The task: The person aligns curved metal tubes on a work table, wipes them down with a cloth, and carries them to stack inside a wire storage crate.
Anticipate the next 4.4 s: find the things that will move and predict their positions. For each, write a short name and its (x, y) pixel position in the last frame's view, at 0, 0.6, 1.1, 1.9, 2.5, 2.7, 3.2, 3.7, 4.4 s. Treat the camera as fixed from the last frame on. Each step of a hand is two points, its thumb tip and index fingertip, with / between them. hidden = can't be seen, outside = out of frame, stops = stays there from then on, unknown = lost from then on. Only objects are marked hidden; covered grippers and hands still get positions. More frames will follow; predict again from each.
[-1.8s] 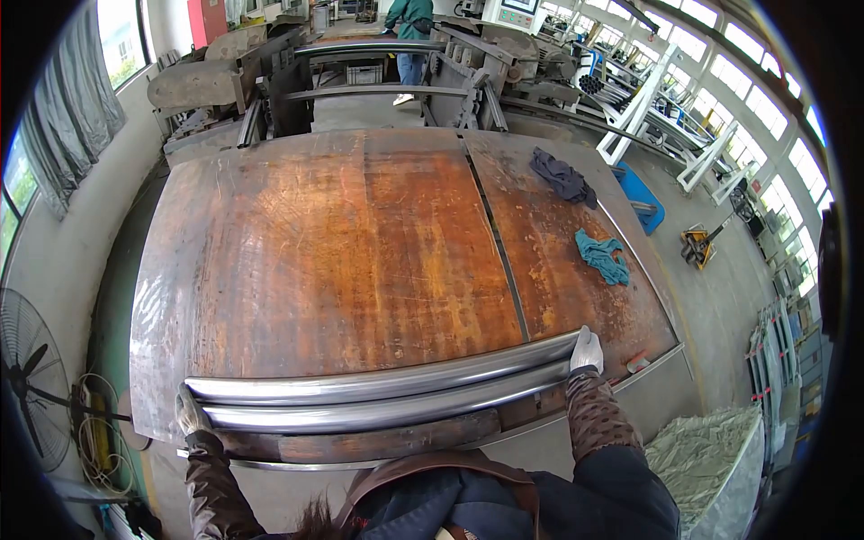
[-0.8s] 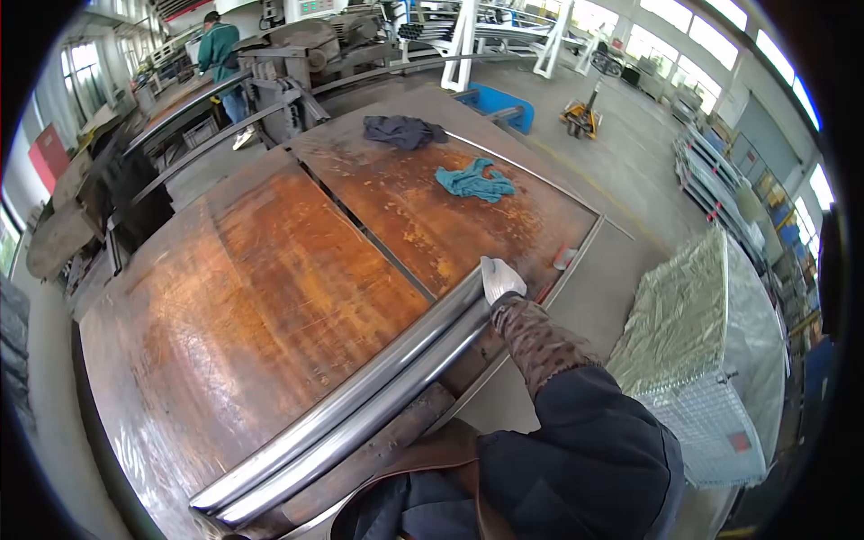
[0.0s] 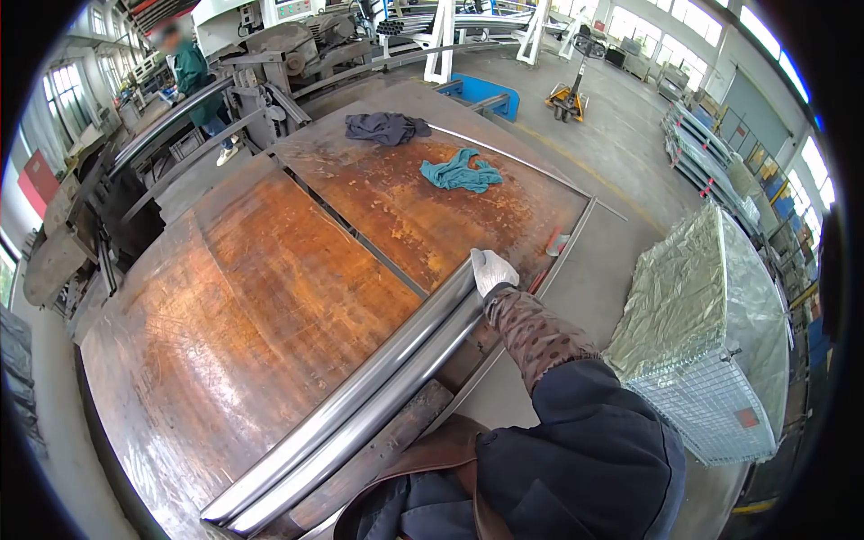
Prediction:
left hand: (225, 521)/(206, 519) (229, 519)/(208, 520) (219, 514)/(199, 516) (201, 520)/(196, 513) (197, 522)/(204, 509) (198, 526)/(205, 508) (200, 529)/(206, 509) (203, 519)/(215, 506) (208, 523)/(219, 521)

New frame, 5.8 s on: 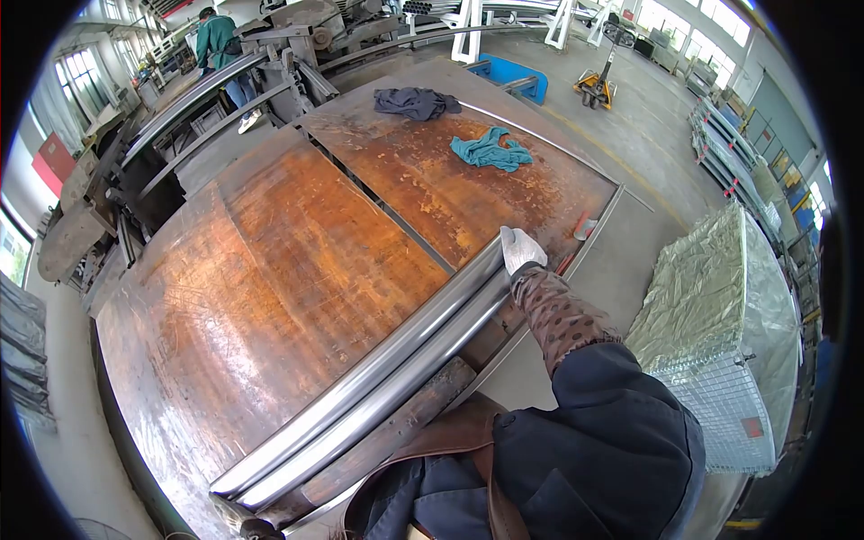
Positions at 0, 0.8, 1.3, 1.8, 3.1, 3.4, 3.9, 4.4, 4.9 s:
shiny metal tube: (378, 362) (378, 362) (378, 361) (379, 362) (353, 386) stops
left hand: (204, 484)/(229, 484) (212, 493)/(220, 490) (212, 492)/(219, 488) (211, 491)/(219, 488) (211, 501)/(229, 499) stops

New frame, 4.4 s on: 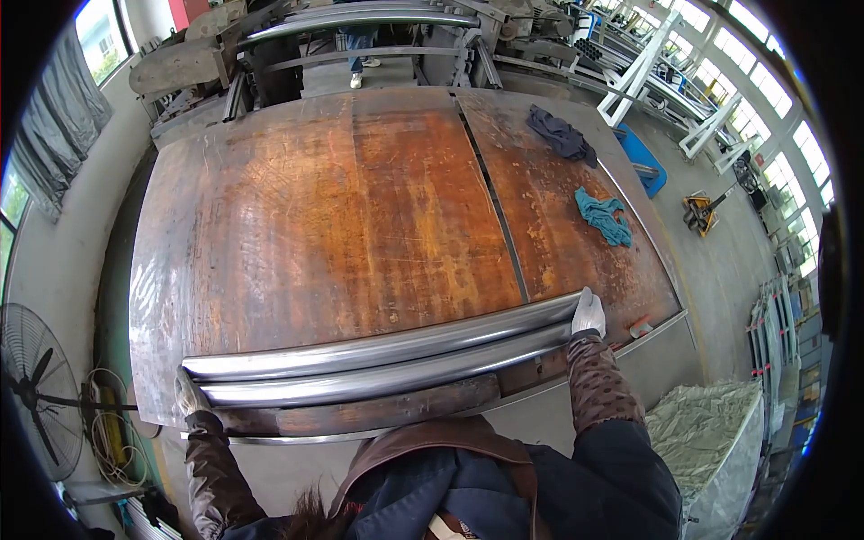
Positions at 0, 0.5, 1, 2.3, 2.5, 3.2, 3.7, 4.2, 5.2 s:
shiny metal tube: (389, 348) (391, 348) (391, 347) (402, 339) (389, 343) (431, 304) (430, 286) (424, 276) (451, 261)
shiny metal tube: (354, 22) (354, 22) (354, 22) (354, 22) (354, 22) (433, 272) (421, 264) (414, 254) (434, 244)
teal cloth: (603, 216) (603, 216) (603, 216) (603, 216) (603, 216) (590, 208) (601, 219) (514, 237) (381, 275)
left hand: (178, 371)/(185, 372) (179, 369)/(186, 366) (178, 373)/(185, 371) (177, 355)/(182, 360) (183, 331)/(178, 334) (342, 298)/(332, 270) (350, 251)/(331, 236) (356, 233)/(343, 223) (343, 233)/(336, 227)
right hand: (572, 282)/(576, 280) (577, 281)/(583, 277) (580, 283)/(589, 277) (577, 280)/(592, 275) (566, 272)/(583, 255) (596, 200)/(611, 200) (613, 200)/(606, 197) (471, 246)/(479, 217) (514, 237)/(521, 210)

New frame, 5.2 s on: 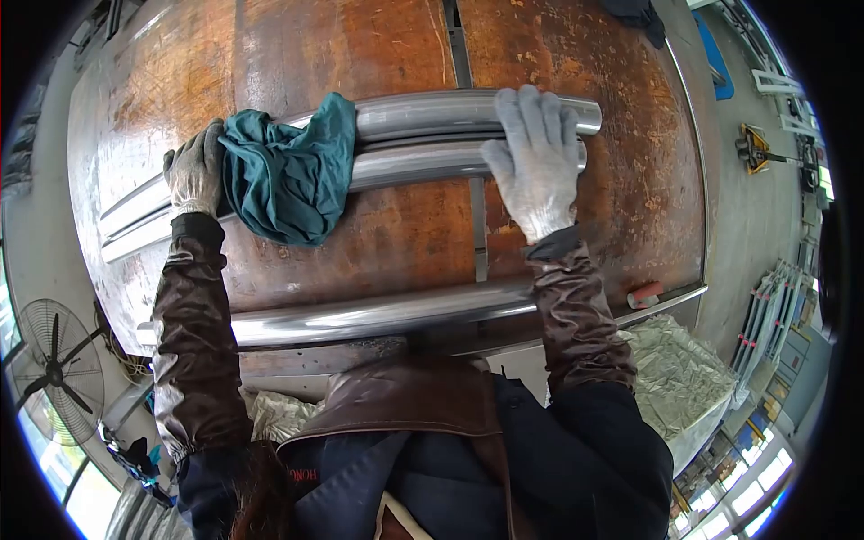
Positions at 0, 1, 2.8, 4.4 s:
shiny metal tube: (359, 171) (352, 165) (113, 162) (169, 109)
shiny metal tube: (362, 120) (360, 116) (132, 115) (161, 89)
teal cloth: (288, 171) (271, 138) (64, 188) (269, 28)
left hand: (217, 141)/(217, 127) (221, 136)/(219, 116) (82, 203)/(66, 180) (196, 64)/(184, 63)
right hand: (470, 143)/(495, 95) (253, 194)/(243, 134) (103, 165)/(88, 148) outside

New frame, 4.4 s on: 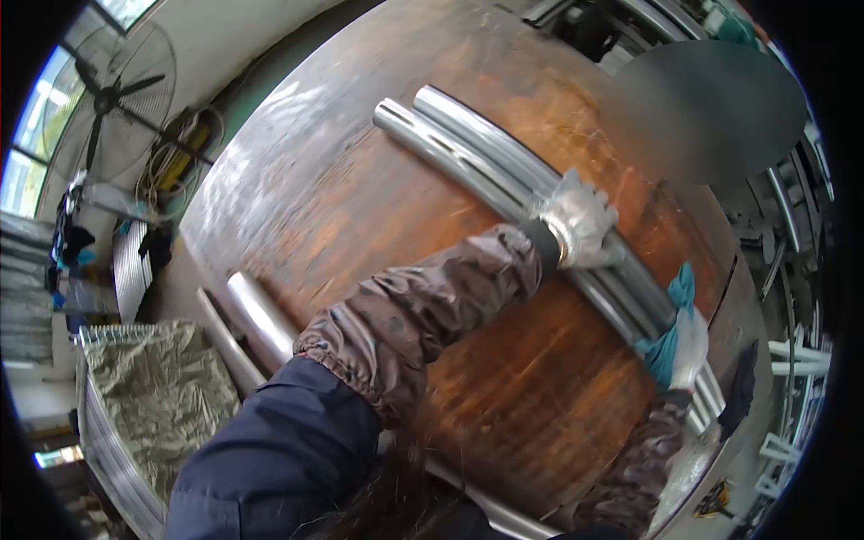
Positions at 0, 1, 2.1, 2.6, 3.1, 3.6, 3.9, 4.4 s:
shiny metal tube: (543, 219) (392, 320) (558, 454) (575, 463) outside outside outside outside
shiny metal tube: (551, 185) (403, 301) (589, 434) (602, 443) (568, 537) (378, 496) (318, 476) outside
teal cloth: (667, 337) (320, 161) (634, 530) (642, 531) stops
left hand: (611, 251)/(598, 220) (295, 330)/(295, 288) (553, 423)/(582, 392) (562, 399)/(587, 365) (489, 513)/(517, 507) (354, 483)/(368, 510) (344, 463)/(333, 478) (456, 486)/(464, 485)
right hand: (682, 306)/(676, 292) (325, 191)/(330, 187) (657, 524)/(666, 517) (637, 493)/(640, 479) outside unknown

